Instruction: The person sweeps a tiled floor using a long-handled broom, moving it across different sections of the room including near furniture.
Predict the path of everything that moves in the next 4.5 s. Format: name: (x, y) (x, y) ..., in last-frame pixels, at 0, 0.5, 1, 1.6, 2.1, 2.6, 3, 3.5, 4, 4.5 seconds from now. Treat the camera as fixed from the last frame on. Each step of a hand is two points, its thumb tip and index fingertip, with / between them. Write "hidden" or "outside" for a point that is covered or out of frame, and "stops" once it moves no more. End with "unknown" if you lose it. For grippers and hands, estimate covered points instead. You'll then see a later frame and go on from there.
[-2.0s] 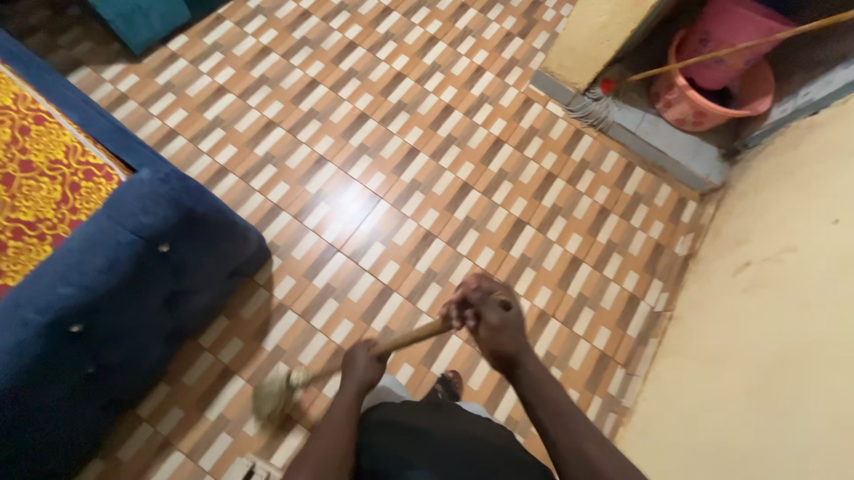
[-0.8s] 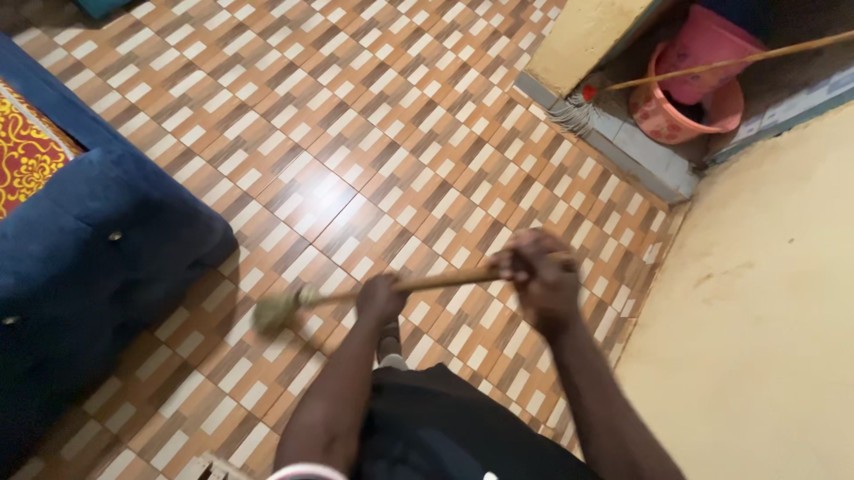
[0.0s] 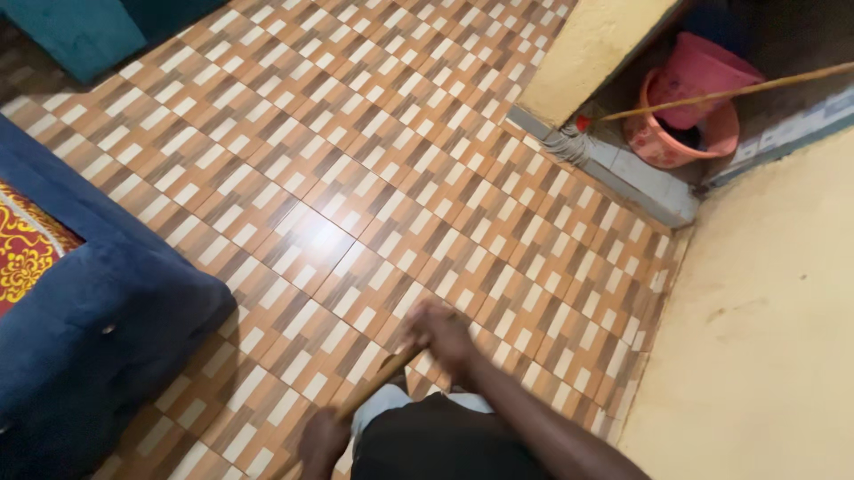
long wooden-handled straw broom: (350, 404) (469, 282) (488, 291) (508, 299) (443, 344) (418, 296) (471, 237) (478, 253) (492, 227) (515, 242)
left hand: (351, 408)/(344, 420) (461, 285)/(455, 284) (481, 297)/(467, 307) (493, 302)/(485, 306) (430, 343)/(432, 347) (413, 289)/(404, 301) (462, 243)/(460, 247) (470, 266)/(463, 271) (480, 242)/(473, 239) (492, 259)/(489, 254)
right hand: (419, 308)/(412, 321) (610, 237)/(588, 248) (627, 203)/(621, 223) (651, 246)/(646, 271) (543, 253)/(548, 274) (519, 256)/(532, 278) (644, 159)/(634, 189) (596, 162)/(603, 189) (646, 143)/(640, 168) (654, 168)/(656, 194)

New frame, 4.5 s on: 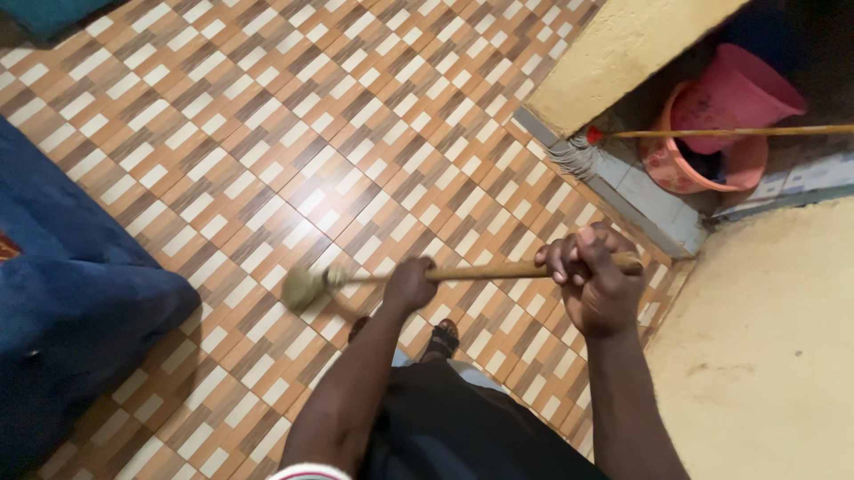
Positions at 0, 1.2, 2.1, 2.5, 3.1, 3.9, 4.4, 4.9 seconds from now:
long wooden-handled straw broom: (443, 273) (531, 230) (439, 172) (359, 164) (362, 80) (265, 80) outside (327, 26)
left hand: (435, 278)/(434, 271) (514, 229)/(510, 226) (444, 177)/(434, 184) (364, 188)/(359, 191) (364, 119)/(361, 119) (284, 122)/(271, 121) (297, 42)/(290, 53) (342, 81)/(340, 82)
right hand: (590, 233)/(588, 264) (736, 210)/(711, 242) (582, 120)/(576, 152) (468, 41)/(465, 72) outside outside/(322, 15) outside outside

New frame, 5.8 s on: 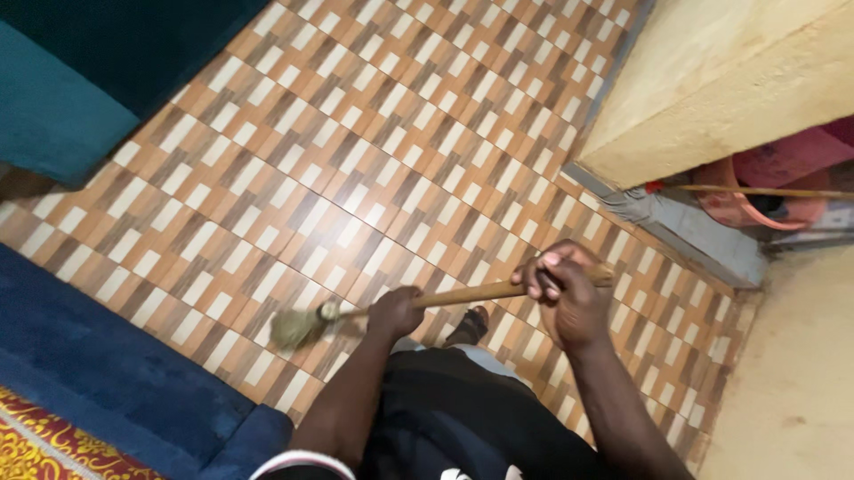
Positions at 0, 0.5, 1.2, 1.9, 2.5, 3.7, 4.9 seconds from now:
long wooden-handled straw broom: (430, 300) (465, 223) (428, 241) (497, 258) (407, 321) (269, 282) (233, 174)
left hand: (420, 302)/(422, 294) (458, 230)/(454, 219) (431, 233)/(423, 234) (482, 258)/(481, 254) (408, 317)/(401, 316) (286, 280)/(285, 280) (276, 191)/(272, 196)
right hand: (553, 253)/(547, 271) (669, 219)/(632, 245) (533, 275)/(543, 287) (684, 260)/(667, 294) (583, 256)/(574, 285) (311, 202)/(328, 237) (254, 73)/(275, 120)

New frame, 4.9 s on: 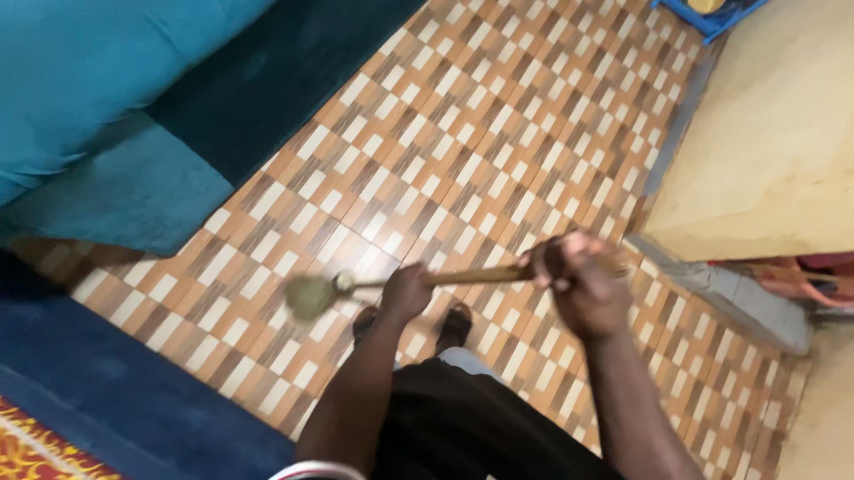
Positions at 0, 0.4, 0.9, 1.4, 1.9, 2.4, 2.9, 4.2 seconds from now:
long wooden-handled straw broom: (438, 279) (362, 295) (355, 313) (357, 317) (307, 345) (400, 327) (297, 341) (420, 332)
left hand: (432, 274)/(425, 278) (366, 300)/(354, 300) (371, 296)/(367, 300) (369, 316)/(360, 316) (324, 344)/(315, 346) (417, 330)/(406, 323) (313, 325)/(302, 333) (442, 325)/(425, 323)
right hand: (574, 239)/(572, 276) (540, 228)/(524, 254) (427, 334)/(422, 367) (533, 325)/(504, 369) (384, 360)/(387, 395) (596, 411)/(549, 439) (357, 378)/(355, 412) (522, 444)/(511, 477)

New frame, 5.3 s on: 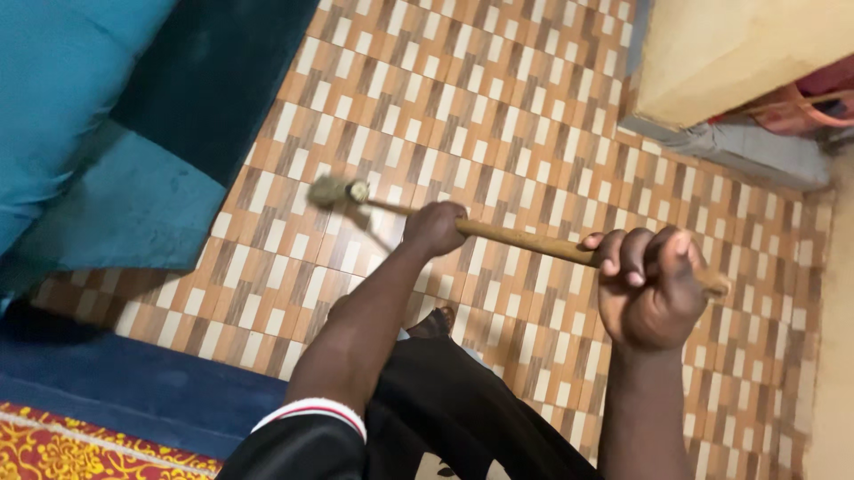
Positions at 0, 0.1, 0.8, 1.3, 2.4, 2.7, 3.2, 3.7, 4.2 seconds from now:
long wooden-handled straw broom: (472, 228) (463, 236) (511, 184) (493, 234) (520, 185) (550, 139) (534, 202) (590, 92) (546, 98)
left hand: (470, 232)/(464, 227) (462, 244)/(456, 242) (508, 181)/(497, 187) (483, 244)/(474, 248) (508, 203)/(498, 204) (528, 146)/(521, 152) (528, 214)/(508, 219) (568, 111)/(560, 115) (535, 124)/(519, 126)
right hand: (688, 238)/(651, 286) (675, 217)/(645, 264) (672, 203)/(667, 244) (674, 146)/(670, 180) (726, 67)/(687, 117) (732, 120)/(706, 159) (688, 78)/(689, 114) outside/(786, 42) outside

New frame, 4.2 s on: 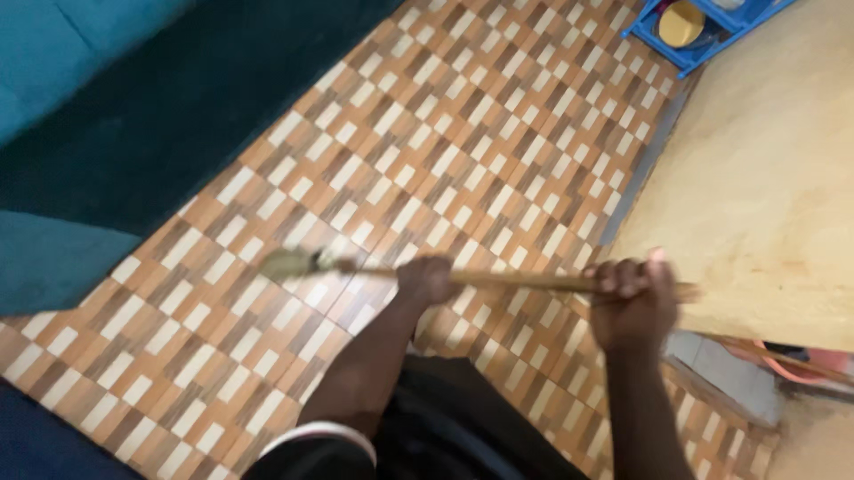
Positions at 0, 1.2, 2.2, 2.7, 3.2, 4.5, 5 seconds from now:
long wooden-handled straw broom: (464, 277) (480, 280) (491, 328) (600, 250) (581, 303) (616, 375) (618, 372)
left hand: (458, 287)/(446, 280) (475, 292)/(458, 280) (486, 331)/(463, 321) (579, 243)/(569, 238) (572, 311)/(549, 303) (585, 366)/(571, 361) (586, 363)/(571, 350)
right hand: (658, 257)/(647, 281) (658, 239)/(652, 266) (636, 276)/(639, 293) (810, 296)/(810, 335) (803, 263)/(807, 292) (838, 384)/outside outside

